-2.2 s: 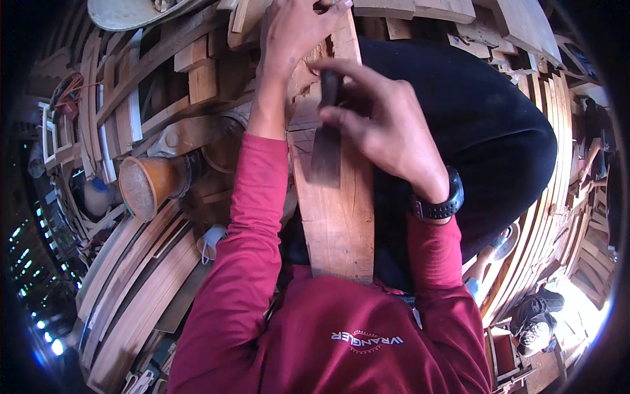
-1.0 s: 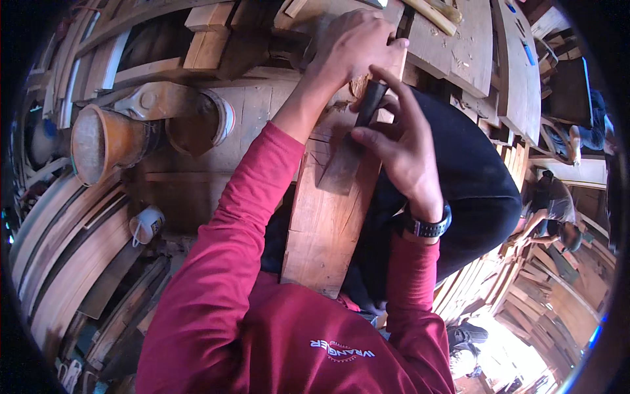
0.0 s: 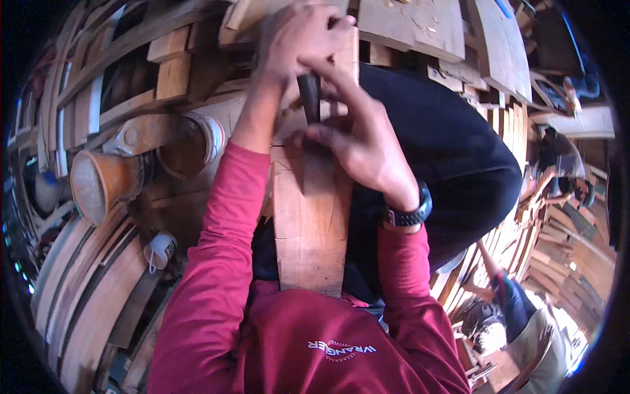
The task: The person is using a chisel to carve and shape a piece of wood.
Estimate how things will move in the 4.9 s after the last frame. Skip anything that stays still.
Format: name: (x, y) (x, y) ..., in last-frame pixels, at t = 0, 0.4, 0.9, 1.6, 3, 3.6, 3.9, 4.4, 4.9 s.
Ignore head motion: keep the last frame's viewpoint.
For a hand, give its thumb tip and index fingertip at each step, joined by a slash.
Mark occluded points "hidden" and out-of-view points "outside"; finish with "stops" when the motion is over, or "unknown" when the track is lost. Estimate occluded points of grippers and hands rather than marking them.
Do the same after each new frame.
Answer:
wide chisel with dark handle: (314, 133) (317, 106) (303, 150) (303, 132) (304, 134) (300, 132) (304, 129) (301, 139) (312, 148)
left hand: (349, 17)/(333, 18) (343, 17)/(324, 19) (346, 21)/(322, 18) (342, 25)/(320, 28) (337, 30)/(319, 30) (331, 24)/(313, 25) (331, 23)/(313, 25) (337, 20)/(326, 14) (348, 21)/(332, 21)
right hand: (316, 129)/(304, 63) (312, 101)/(324, 42) (308, 132)/(301, 75) (301, 126)/(303, 69) (300, 127)/(309, 72) (305, 123)/(310, 67) (312, 117)/(316, 62) (314, 126)/(303, 75) (313, 136)/(312, 84)

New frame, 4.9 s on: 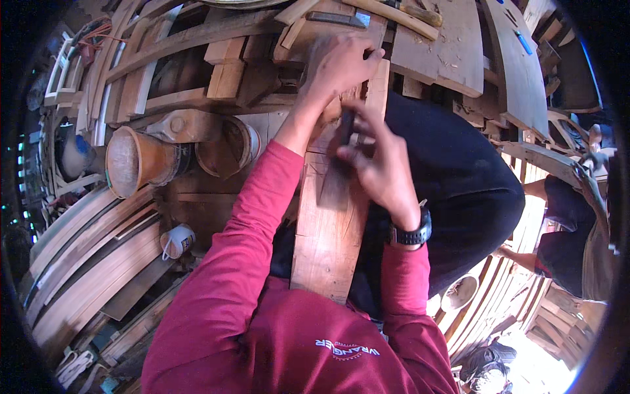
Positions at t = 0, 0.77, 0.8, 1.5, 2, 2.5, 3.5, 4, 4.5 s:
wide chisel with dark handle: (341, 158) (353, 171) (357, 163) (365, 130) (350, 163) (353, 147) (342, 166) (334, 188) (353, 148)
left hand: (383, 52)/(369, 51) (399, 50)/(384, 51) (401, 51)/(387, 53) (388, 48)/(373, 46) stops
right hand: (343, 149)/(347, 102) (364, 162)/(355, 123) (369, 159)/(360, 122) (378, 112)/(370, 92) (364, 143)/(354, 131) (366, 131)/(358, 121) (362, 146)/(349, 140) (359, 169)/(343, 163) (377, 126)/(361, 124)

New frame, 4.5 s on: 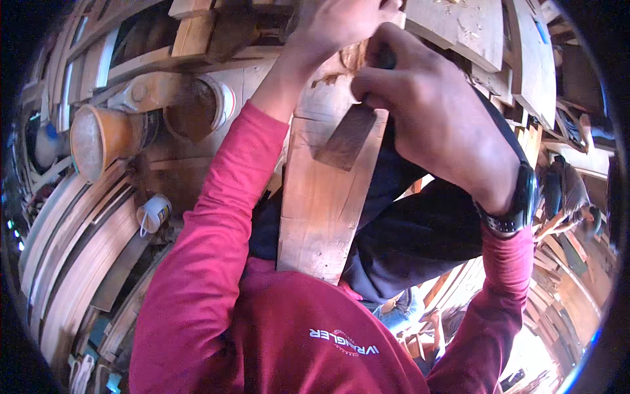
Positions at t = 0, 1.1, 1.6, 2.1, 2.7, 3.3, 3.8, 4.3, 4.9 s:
wide chisel with dark handle: (360, 118) (342, 171) (356, 138) (338, 166) (342, 160) (343, 146) (335, 157) (339, 147) (349, 141)
right hand: (393, 92)/(374, 88) (369, 146)/(351, 141) (384, 117)/(369, 107) (368, 142)/(347, 134) (365, 138)/(348, 123) (369, 137)/(353, 121) (361, 149)/(342, 130) (365, 134)/(346, 118) (371, 133)/(356, 117)

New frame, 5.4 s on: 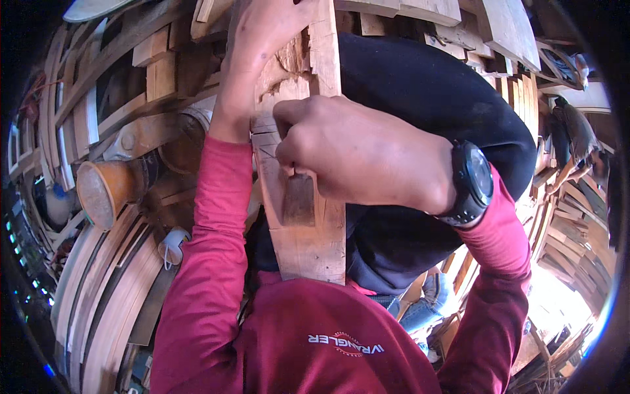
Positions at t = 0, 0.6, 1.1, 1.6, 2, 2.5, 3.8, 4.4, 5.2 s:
wide chisel with dark handle: (299, 185) (298, 177) (324, 190) (311, 196) (314, 202) (310, 163) (343, 124) (345, 135) (326, 176)
left hand: outside outside outside (533, 22)/(499, 14) (525, 56)/(494, 47) outside outside outside outside
right hand: (317, 156)/(301, 148) (318, 155)/(297, 149) (337, 164)/(317, 166) (349, 184)/(316, 159) (337, 169)/(323, 160) (328, 143)/(320, 125) (358, 109)/(345, 103) (363, 114)/(345, 107) (350, 145)/(331, 142)

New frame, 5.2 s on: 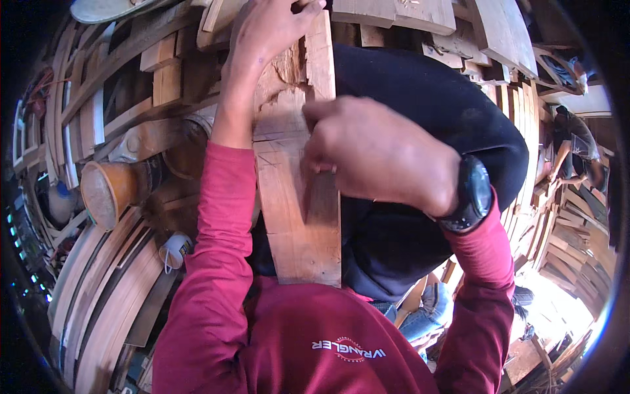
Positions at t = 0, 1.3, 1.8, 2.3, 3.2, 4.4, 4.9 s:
wide chisel with dark handle: (324, 182) (316, 183) (327, 142) (316, 191) (325, 169) (327, 152) (305, 177)
right hand: (348, 153)/(329, 150) (341, 153)/(322, 152) (354, 129)/(334, 124) (341, 162)/(324, 156) (340, 159)/(331, 147) (359, 137)/(335, 134) (343, 146)/(318, 144)

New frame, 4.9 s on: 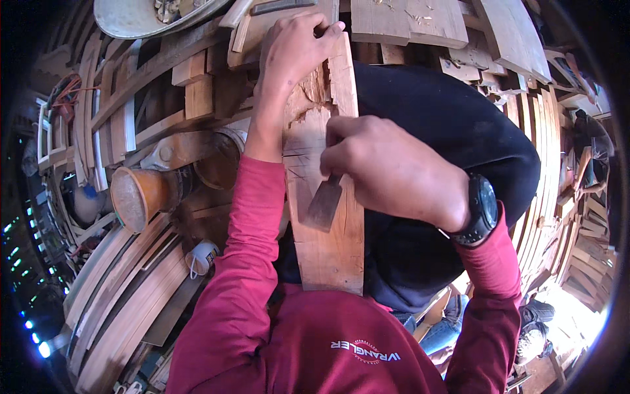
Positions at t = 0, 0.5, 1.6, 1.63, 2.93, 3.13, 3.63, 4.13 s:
wide chisel with dark handle: (330, 189) (337, 158) (319, 190) (323, 180) (333, 151) (330, 148) (339, 150) (312, 162)
right hand: (364, 160)/(342, 159) (367, 146)/(344, 141) (348, 167)/(330, 157) (349, 164)/(330, 154) (376, 127)/(338, 121) (374, 123)/(340, 122) (382, 131)/(339, 117) (337, 129)/(302, 113)

